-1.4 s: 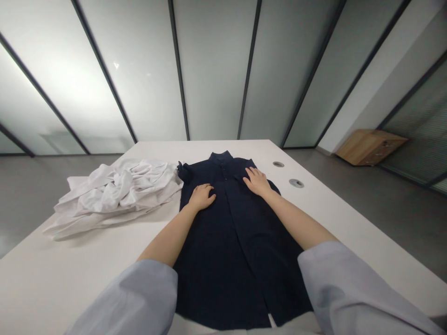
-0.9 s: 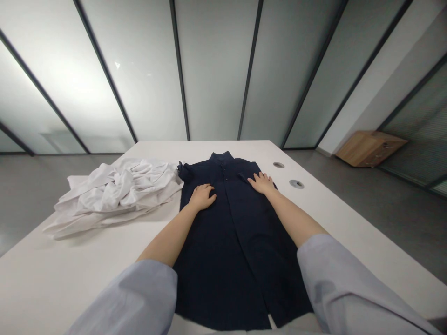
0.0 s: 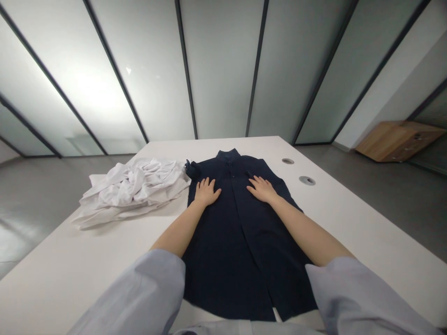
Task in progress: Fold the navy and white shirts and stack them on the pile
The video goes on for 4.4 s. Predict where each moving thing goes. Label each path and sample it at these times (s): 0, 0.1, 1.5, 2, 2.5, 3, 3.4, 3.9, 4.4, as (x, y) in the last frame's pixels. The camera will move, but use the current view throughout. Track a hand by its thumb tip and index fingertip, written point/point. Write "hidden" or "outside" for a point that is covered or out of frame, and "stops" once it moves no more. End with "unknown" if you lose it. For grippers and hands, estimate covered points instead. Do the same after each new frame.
navy button-up shirt: (237, 220) (237, 219) (234, 222) (235, 222) (236, 223) (237, 224) (238, 226) (238, 232) (236, 231)
left hand: (220, 189)/(214, 180) (220, 189)/(213, 179) (185, 162)/(180, 154) (208, 162)/(207, 157) (216, 180)/(211, 172) (218, 191)/(212, 181) (214, 181)/(213, 175) (220, 191)/(216, 184) (217, 173)/(215, 166)
right hand: (247, 187)/(249, 180) (247, 187)/(249, 179) (252, 186)/(251, 182) (252, 186)/(251, 182) (254, 183)/(255, 176) (249, 193)/(252, 184) (255, 178)/(250, 174) (249, 190)/(251, 185) (250, 171)/(248, 169)

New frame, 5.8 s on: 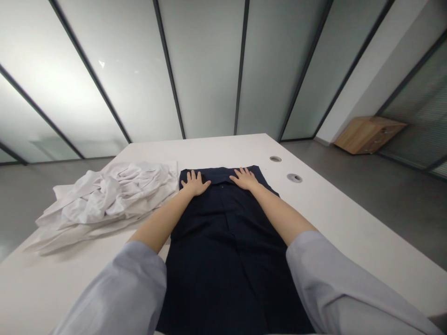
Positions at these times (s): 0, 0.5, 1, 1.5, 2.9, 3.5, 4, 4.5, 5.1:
navy button-up shirt: (228, 234) (227, 233) (226, 227) (225, 217) (225, 202) (223, 202) stops
left hand: (211, 181)/(200, 174) (217, 188)/(207, 178) (214, 190)/(206, 184) (215, 186)/(204, 178) (203, 198)/(194, 188) (203, 202)/(196, 190) (199, 200)/(195, 191) (197, 201)/(195, 201) (205, 205)/(199, 193)
right hand: (230, 176)/(234, 170) (228, 181)/(232, 172) (226, 187)/(233, 177) (225, 183)/(231, 175) (240, 197)/(245, 185) (242, 198)/(245, 186) (246, 195)/(246, 186) (250, 193)/(251, 194) (240, 200)/(244, 191)

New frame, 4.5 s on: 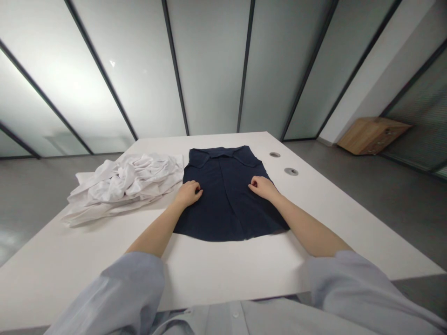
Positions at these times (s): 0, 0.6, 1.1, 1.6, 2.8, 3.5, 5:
navy button-up shirt: (226, 192) (226, 189) (226, 186) (226, 181) (225, 173) (227, 169) (226, 186)
left hand: (201, 190)/(200, 190) (208, 194)/(202, 183) (210, 196)/(206, 197) (212, 197)/(206, 186) (195, 193)/(203, 186) (193, 172)/(197, 176) (209, 187)/(200, 180)
right hand: (250, 185)/(251, 185) (241, 190)/(245, 183) (240, 192)/(243, 195) (238, 194)/(239, 187) (250, 189)/(243, 183) (275, 165)/(274, 169) (244, 180)/(248, 174)

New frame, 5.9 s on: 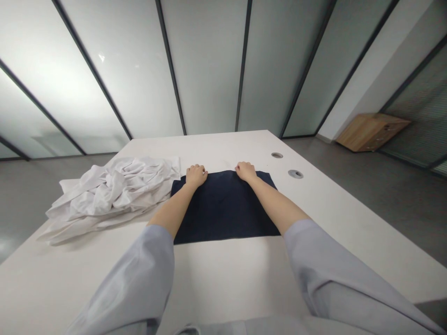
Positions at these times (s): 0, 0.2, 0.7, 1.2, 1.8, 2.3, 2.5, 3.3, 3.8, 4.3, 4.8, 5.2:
navy button-up shirt: (225, 205) (223, 205) (230, 203) (230, 190) (226, 192) (225, 193) (225, 192) (223, 195) (223, 196) (222, 195) (222, 192) (221, 172)
left hand: (207, 171)/(204, 172) (194, 175)/(197, 172) (214, 190)/(212, 179) (218, 184)/(209, 177) (216, 214)/(203, 199) (219, 188)/(211, 177) (216, 187)/(209, 177) (203, 184)/(194, 180) (199, 176)/(185, 165) (200, 182)/(199, 173) (198, 182)/(197, 176) (197, 159)/(195, 151)
right hand: (238, 167)/(237, 169) (236, 169)/(236, 170) (217, 210)/(216, 195) (220, 192)/(225, 183) (239, 183)/(240, 175) (228, 185)/(232, 176) (232, 181)/(234, 174) (245, 178)/(247, 176) (244, 175)/(246, 165) (246, 181)/(239, 172) (248, 178)/(242, 176) (250, 151)/(246, 150)

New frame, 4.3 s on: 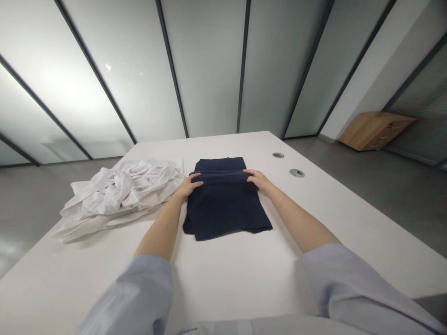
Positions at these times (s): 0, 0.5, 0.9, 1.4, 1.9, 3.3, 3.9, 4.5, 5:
navy button-up shirt: (224, 195) (224, 192) (222, 173) (222, 172) (222, 177) (221, 181) stops
left hand: (203, 183)/(201, 174) (200, 183)/(199, 177) (199, 160)/(197, 153) (198, 187)/(199, 180) (195, 195)/(199, 183) (197, 193)/(198, 183) (200, 196)/(200, 183) (195, 182)/(195, 183) (191, 180)/(190, 184)
right hand: (247, 181)/(240, 172) (249, 178)/(244, 177) (251, 152)/(246, 151) (252, 181)/(246, 179) (249, 189)/(242, 184) (249, 191)/(241, 186) (249, 190)/(242, 184) (249, 179)/(246, 182) (248, 179)/(248, 184)

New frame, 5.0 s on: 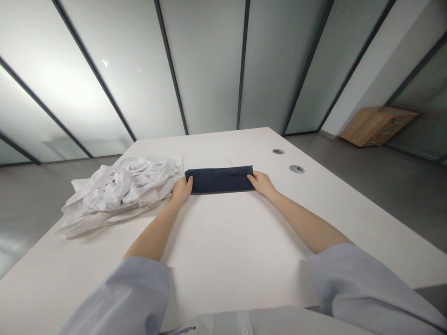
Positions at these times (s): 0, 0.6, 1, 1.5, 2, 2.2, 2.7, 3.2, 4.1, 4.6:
navy button-up shirt: (220, 180) (222, 181) (220, 183) (219, 186) (220, 184) (227, 182) (291, 164) (302, 163) stops
left hand: (191, 177)/(191, 181) (208, 180)/(205, 170) (218, 181)/(214, 174) (214, 194)/(209, 176) (192, 179)/(190, 174) (192, 181)/(191, 177) (195, 184)/(194, 181) (196, 184)/(196, 182) (198, 187)/(198, 184) (198, 187)/(198, 184)
right hand: (248, 176)/(248, 181) (240, 176)/(239, 169) (227, 182)/(227, 173) (227, 185)/(232, 182) (213, 196)/(211, 183) (221, 190)/(218, 179) (281, 167)/(283, 161) (293, 167)/(293, 163) (245, 181)/(242, 178) (246, 181)/(242, 179)

